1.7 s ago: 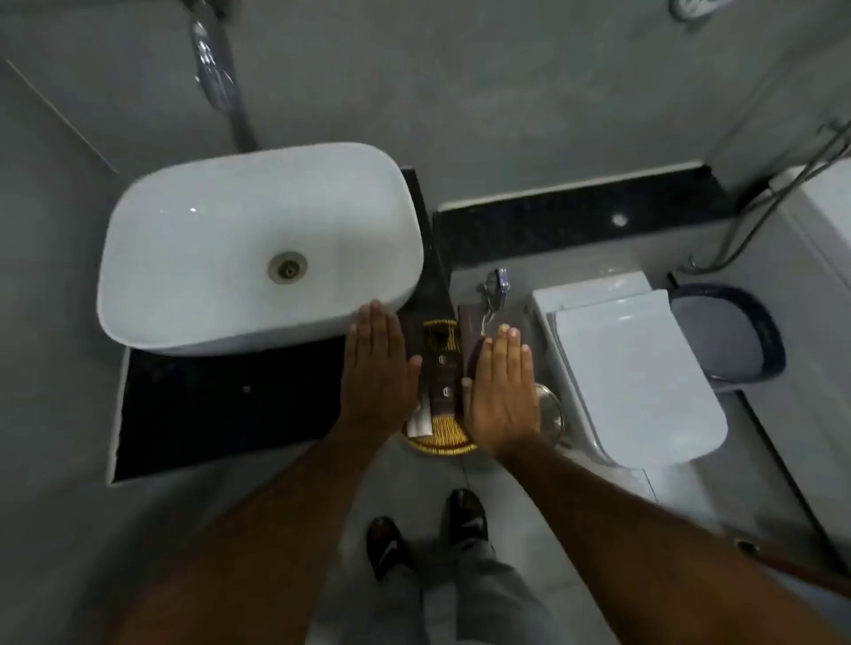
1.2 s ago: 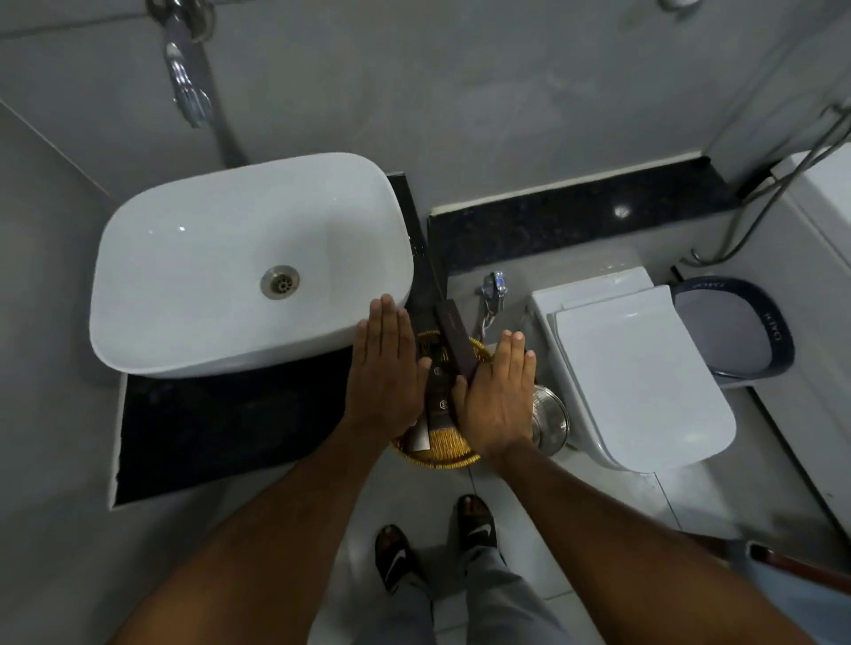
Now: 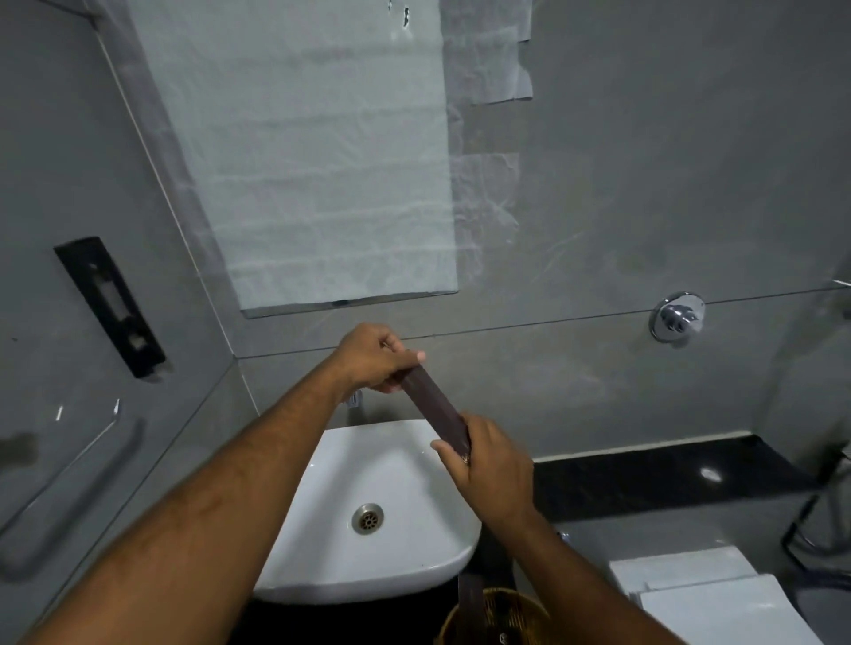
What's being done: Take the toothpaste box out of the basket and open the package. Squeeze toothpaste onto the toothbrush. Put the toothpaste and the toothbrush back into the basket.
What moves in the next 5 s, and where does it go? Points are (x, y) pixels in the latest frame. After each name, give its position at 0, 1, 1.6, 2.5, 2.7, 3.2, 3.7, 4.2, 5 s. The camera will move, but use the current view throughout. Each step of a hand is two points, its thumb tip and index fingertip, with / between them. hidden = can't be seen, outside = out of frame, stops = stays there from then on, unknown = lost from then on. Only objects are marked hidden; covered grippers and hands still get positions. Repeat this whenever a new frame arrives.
long brown toothpaste box: (433, 406) (395, 421) (394, 433) (405, 372) (409, 371) (396, 360) (397, 381) (363, 403) (506, 643)
small toothpaste tube with red cap: hidden hidden hidden hidden hidden (435, 430) (442, 460) (507, 495) outside
white toothbrush: hidden hidden hidden hidden hidden hidden hidden (478, 468) outside
left hand: (422, 357)/(403, 358) (398, 441)/(407, 410) (393, 449)/(405, 427) (386, 372)/(400, 371) (385, 371)/(398, 371) (369, 367)/(382, 359) (371, 390)/(385, 379) (331, 411)/(343, 401) outside
right hand: (434, 442)/(457, 425) (440, 384)/(433, 378) (454, 407)/(446, 400) (449, 437)/(421, 433) (442, 426)/(423, 430) (438, 436)/(432, 436) (435, 433)/(426, 435) (513, 499)/(509, 493) outside

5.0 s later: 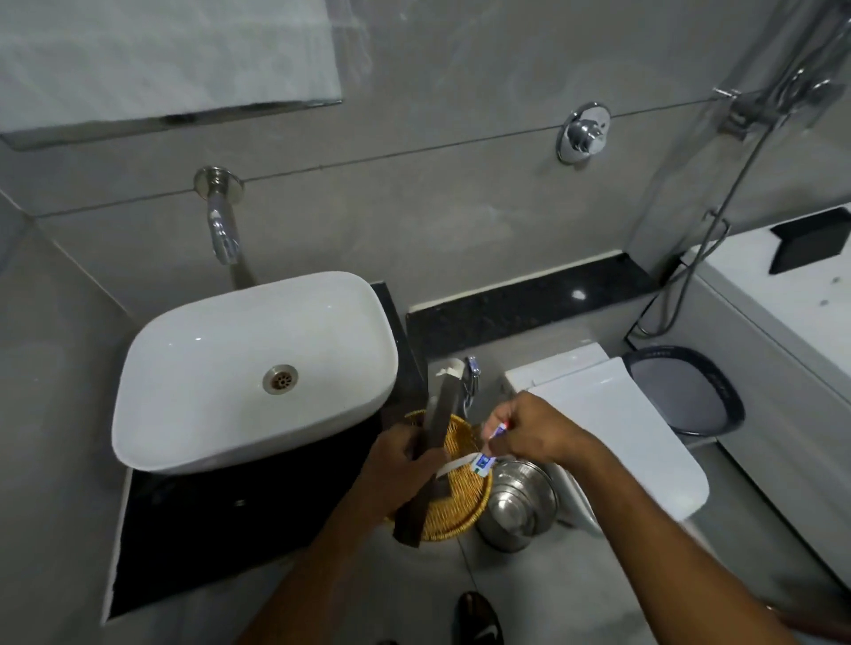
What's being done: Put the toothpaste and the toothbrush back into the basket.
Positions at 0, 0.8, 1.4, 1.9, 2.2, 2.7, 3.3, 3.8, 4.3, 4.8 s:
long brown toothpaste box: (429, 452) (446, 451) (542, 436) (582, 446) (553, 492) hidden hidden hidden hidden hidden
small toothpaste tube with red cap: (489, 450) (468, 408) (462, 423) (559, 449) (515, 481) (524, 462) (466, 393) (420, 423) (383, 425) (384, 438)
white toothbrush: (461, 463) (468, 435) (472, 415) (502, 445) (515, 458) (532, 475) (477, 433) (438, 456) (449, 446) (444, 448)
left hand: (447, 451)/(441, 450) (467, 453)/(466, 454) (478, 455)/(482, 447) (569, 466)/(564, 452) (531, 496)/(525, 490) (535, 479)/(532, 463) (479, 413)/(481, 398) (438, 439)/(435, 423) (396, 438)/(390, 425) (396, 452)/(394, 442)
right hand: (488, 453)/(485, 442) (483, 373)/(488, 402) (560, 397)/(579, 375) (583, 445)/(586, 444) (548, 495)/(550, 492) (555, 480)/(550, 477) (505, 421)/(497, 422) (438, 494)/(436, 491) (454, 477)/(456, 481) (445, 486)/(450, 485)

